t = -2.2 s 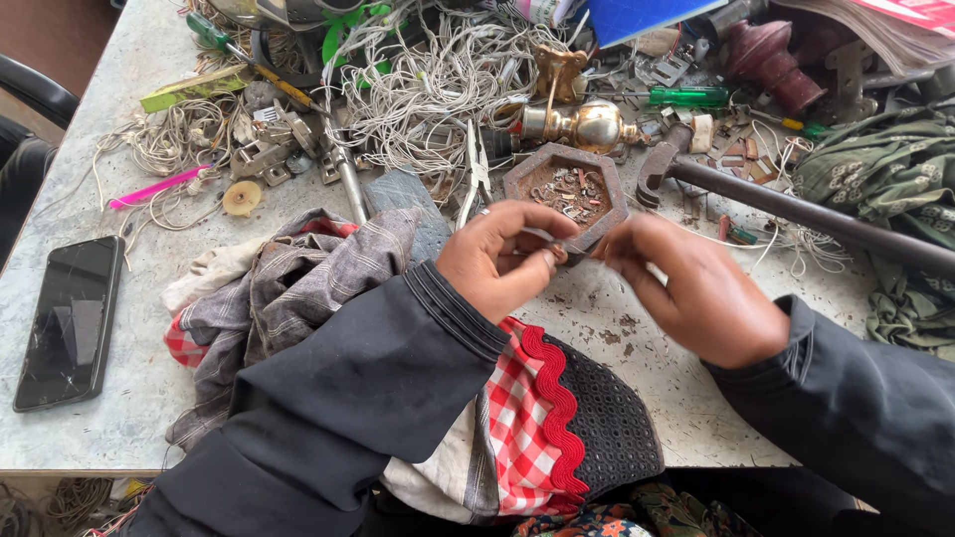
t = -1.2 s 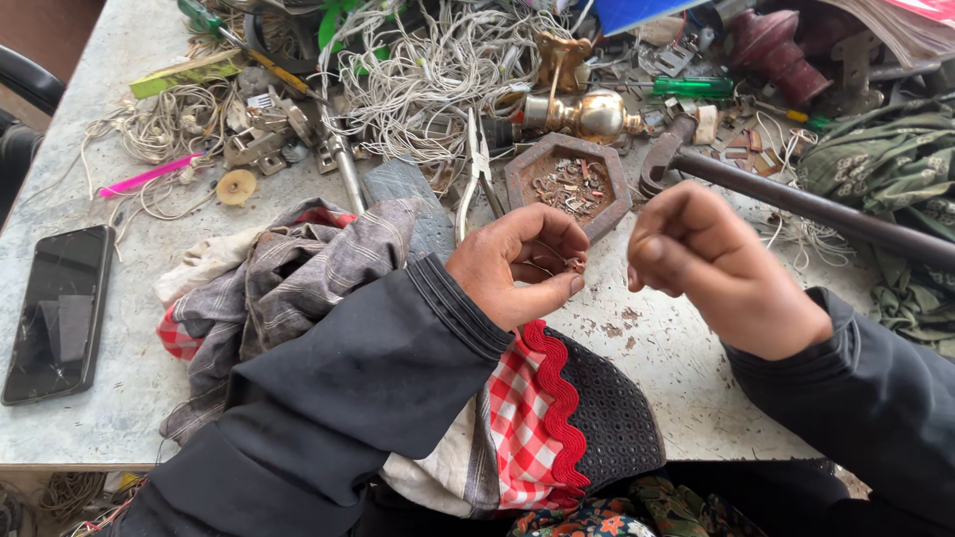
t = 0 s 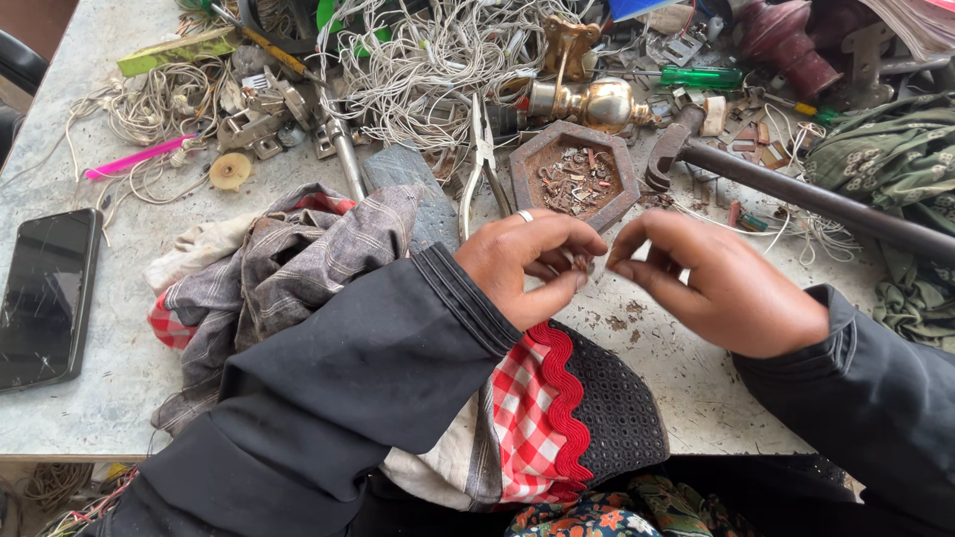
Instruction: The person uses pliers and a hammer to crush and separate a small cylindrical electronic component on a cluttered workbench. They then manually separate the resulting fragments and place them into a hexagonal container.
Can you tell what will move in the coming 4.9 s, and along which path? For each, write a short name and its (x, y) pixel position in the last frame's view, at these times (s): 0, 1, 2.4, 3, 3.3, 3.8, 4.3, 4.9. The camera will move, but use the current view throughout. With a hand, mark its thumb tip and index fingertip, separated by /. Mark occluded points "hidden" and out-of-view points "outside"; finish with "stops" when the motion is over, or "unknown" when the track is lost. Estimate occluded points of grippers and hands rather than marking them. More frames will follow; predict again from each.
small cylindrical metal component: (582, 264) (593, 259) (591, 241) (593, 236) (597, 244) (599, 248) (555, 226) (570, 281)
thin copper wire: (604, 270) hidden hidden hidden hidden (634, 261) (652, 261) (674, 260)
left hand: (572, 276)/(595, 248) (590, 274)/(595, 243) (583, 260)/(596, 232) (580, 256)/(588, 222) (582, 261)/(590, 229) (584, 263)/(596, 236) (543, 242)/(543, 210) (550, 288)/(562, 260)
right hand: (630, 278)/(621, 257) (616, 297)/(611, 272) (650, 258)/(624, 207) (621, 294)/(598, 229) (643, 280)/(608, 236) (645, 263)/(656, 250) (668, 259)/(686, 248) (640, 274)/(637, 238)

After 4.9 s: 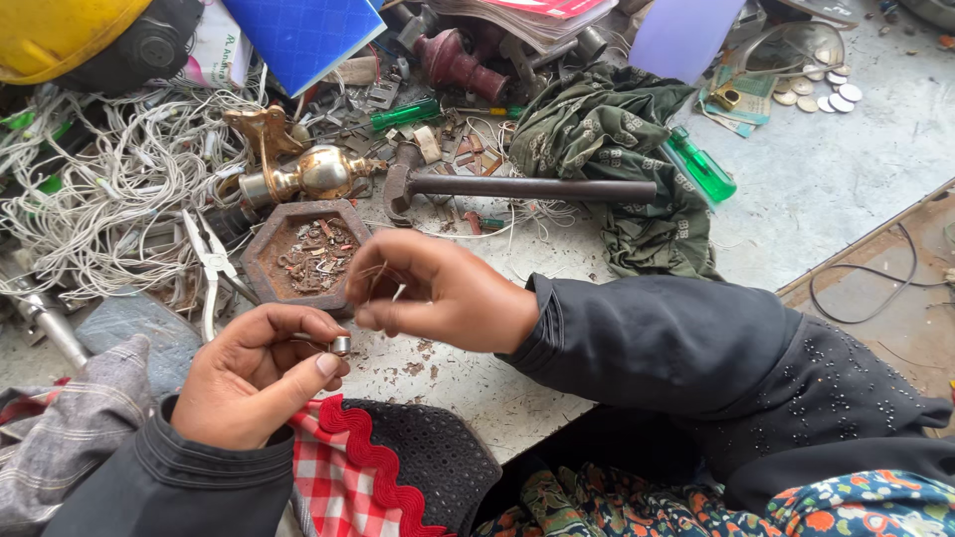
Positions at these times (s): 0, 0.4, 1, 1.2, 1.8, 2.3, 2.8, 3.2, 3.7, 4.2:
small cylindrical metal component: (340, 345) (348, 346) (349, 327) (346, 333) (322, 310) (324, 313) (324, 334) (326, 346) (328, 363) (331, 359)
thin copper wire: (391, 295) (368, 321) (463, 283) (440, 256) (373, 300) (360, 298) (377, 262) (378, 311) (368, 282) (358, 253)
left hand: (322, 362)/(323, 329) (335, 361)/(332, 331) (338, 347)/(342, 314) (325, 342)/(342, 315) (312, 328)/(312, 294) (309, 328)/(320, 290) (324, 347)/(339, 312) (347, 378)/(356, 355) (322, 350)/(340, 312) (325, 350)/(336, 305)
right hand: (362, 324)/(350, 291) (365, 340)/(364, 311) (377, 312)/(383, 283) (375, 288)/(388, 260) (356, 356)/(321, 331) (364, 360)/(371, 339) (356, 314)/(335, 300) (363, 325)/(339, 315) (366, 347)/(367, 314) (371, 253)/(373, 256)

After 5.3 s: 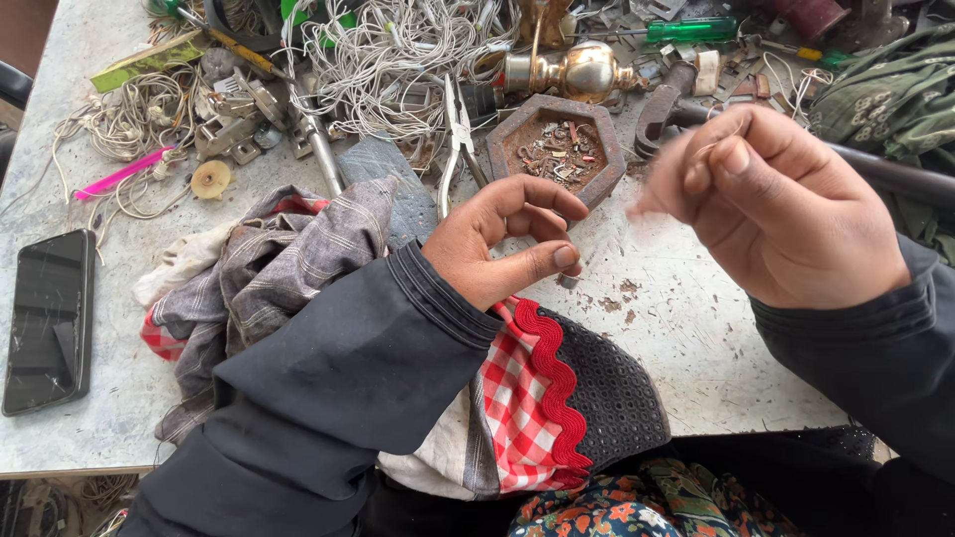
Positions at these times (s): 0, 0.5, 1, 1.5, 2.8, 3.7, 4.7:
small cylindrical metal component: (569, 277) (568, 270) (554, 280) (562, 279) (549, 286) (564, 277) (563, 278)
thin copper wire: (707, 161) (664, 215) (632, 255) (606, 287) hidden hidden hidden
right hand: (717, 166)/(696, 189) (680, 217)/(648, 240) (627, 253)/(610, 261) (599, 294)/(592, 284) (605, 289)/(592, 280) (694, 192)/(660, 202) (602, 275)/(597, 262)

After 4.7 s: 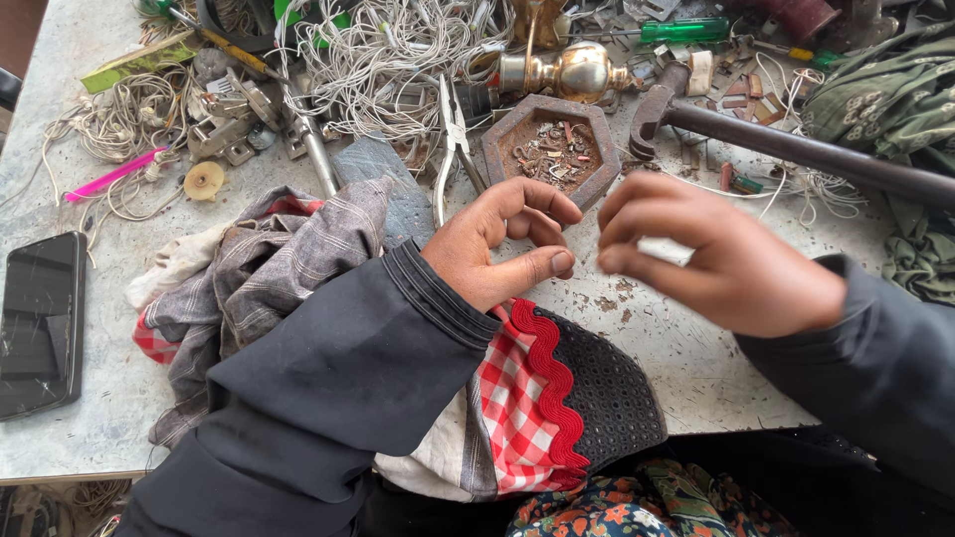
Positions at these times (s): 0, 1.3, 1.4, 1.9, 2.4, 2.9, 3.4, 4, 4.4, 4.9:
small cylindrical metal component: (563, 274) (554, 242) (558, 244) (567, 252) (576, 260) (584, 269) (579, 273) (572, 278) (567, 281) (581, 273)
thin copper wire: hidden (612, 223) (603, 238) (630, 243) (618, 234) (601, 242) (627, 209) (604, 230) (630, 229) (664, 229)
left hand: (568, 263)/(571, 216) (569, 273)/(570, 233) (568, 269)/(574, 235) (570, 278)/(584, 231) (589, 326)/(611, 286) (577, 282)/(576, 271) (575, 270)/(573, 258) (570, 269)/(565, 255) stops
right hand: (603, 271)/(596, 258) (613, 258)/(607, 218) (599, 278)/(592, 229) (601, 259)/(612, 248) (614, 261)/(618, 243) (600, 279)/(595, 243) (667, 218)/(631, 225) (625, 252)/(609, 242) (606, 290)/(602, 251) (671, 205)/(643, 215)

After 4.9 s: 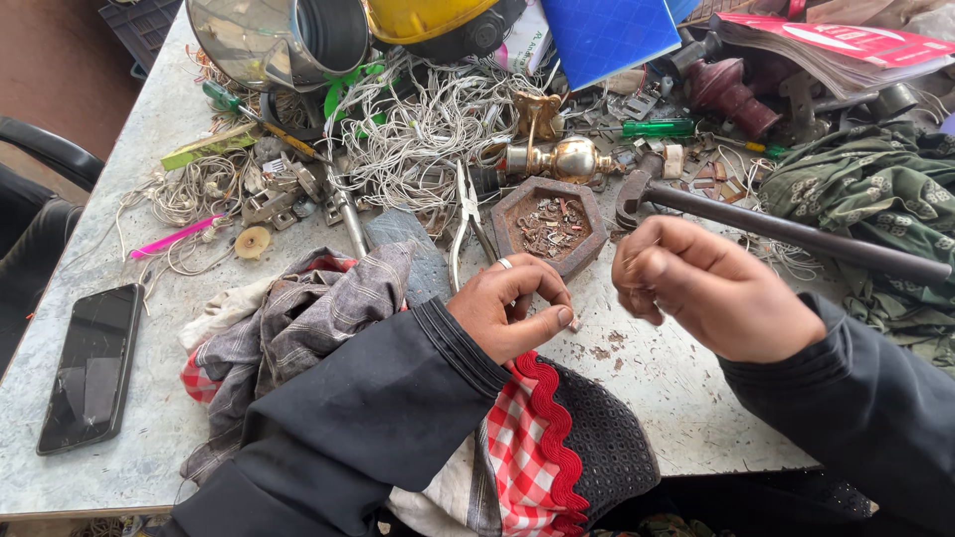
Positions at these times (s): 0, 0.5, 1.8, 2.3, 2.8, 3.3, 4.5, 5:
small cylindrical metal component: (575, 322) (564, 340) (555, 296) (563, 320) (554, 296) (561, 297) hidden hidden
thin copper wire: (636, 283) (612, 267) (622, 259) (604, 284) (617, 281) (598, 301) (613, 275) (594, 266)
left hand: (564, 318)/(559, 308) (567, 327)/(563, 321) (547, 300)/(557, 272) (571, 342)/(579, 302) (568, 316)/(564, 289) (554, 306)/(567, 285) (567, 322)/(564, 314) (561, 306)/(556, 297)
right hand: (639, 265)/(619, 273) (641, 271)/(620, 272) (644, 250)/(614, 253) (618, 286)/(595, 289) (605, 300)/(606, 285) (586, 326)/(590, 299) (612, 289)/(602, 288) (626, 276)/(602, 277)

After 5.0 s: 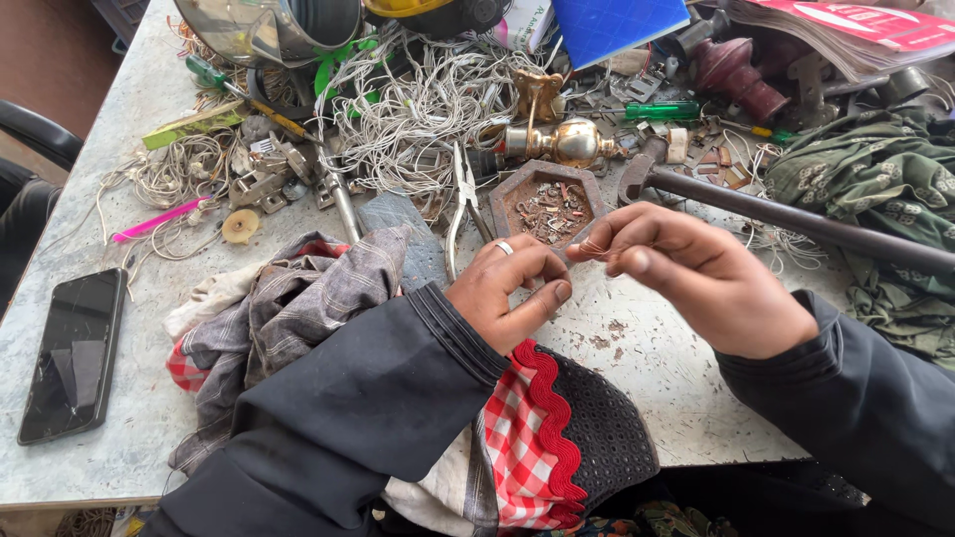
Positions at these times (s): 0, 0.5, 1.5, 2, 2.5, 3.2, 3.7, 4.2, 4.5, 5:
small cylindrical metal component: hidden (565, 333) (583, 307) (564, 304) (523, 278) (473, 246) (484, 241) (557, 271) (559, 277) (563, 286)
thin copper wire: (600, 252) (604, 265) (613, 290) (622, 278) (617, 250) (620, 261) (632, 255) (652, 227) (645, 245) (645, 259)
left hand: (563, 293)/(558, 283) (563, 288)/(556, 283) (575, 323)/(570, 319) (562, 305)/(580, 283) (561, 308)/(577, 300) (478, 257)/(490, 237) (473, 247)/(475, 231) (541, 283)/(553, 256) (552, 294)/(562, 257) (558, 307)/(571, 259)
right hand: (633, 263)/(607, 263) (586, 328)/(586, 307) (600, 324)/(612, 315) (608, 302)/(621, 304) (647, 251)/(616, 250) (624, 273)/(608, 286) (634, 264)/(614, 275) (666, 231)/(637, 230) (667, 237)/(642, 243) (676, 252)/(644, 263)

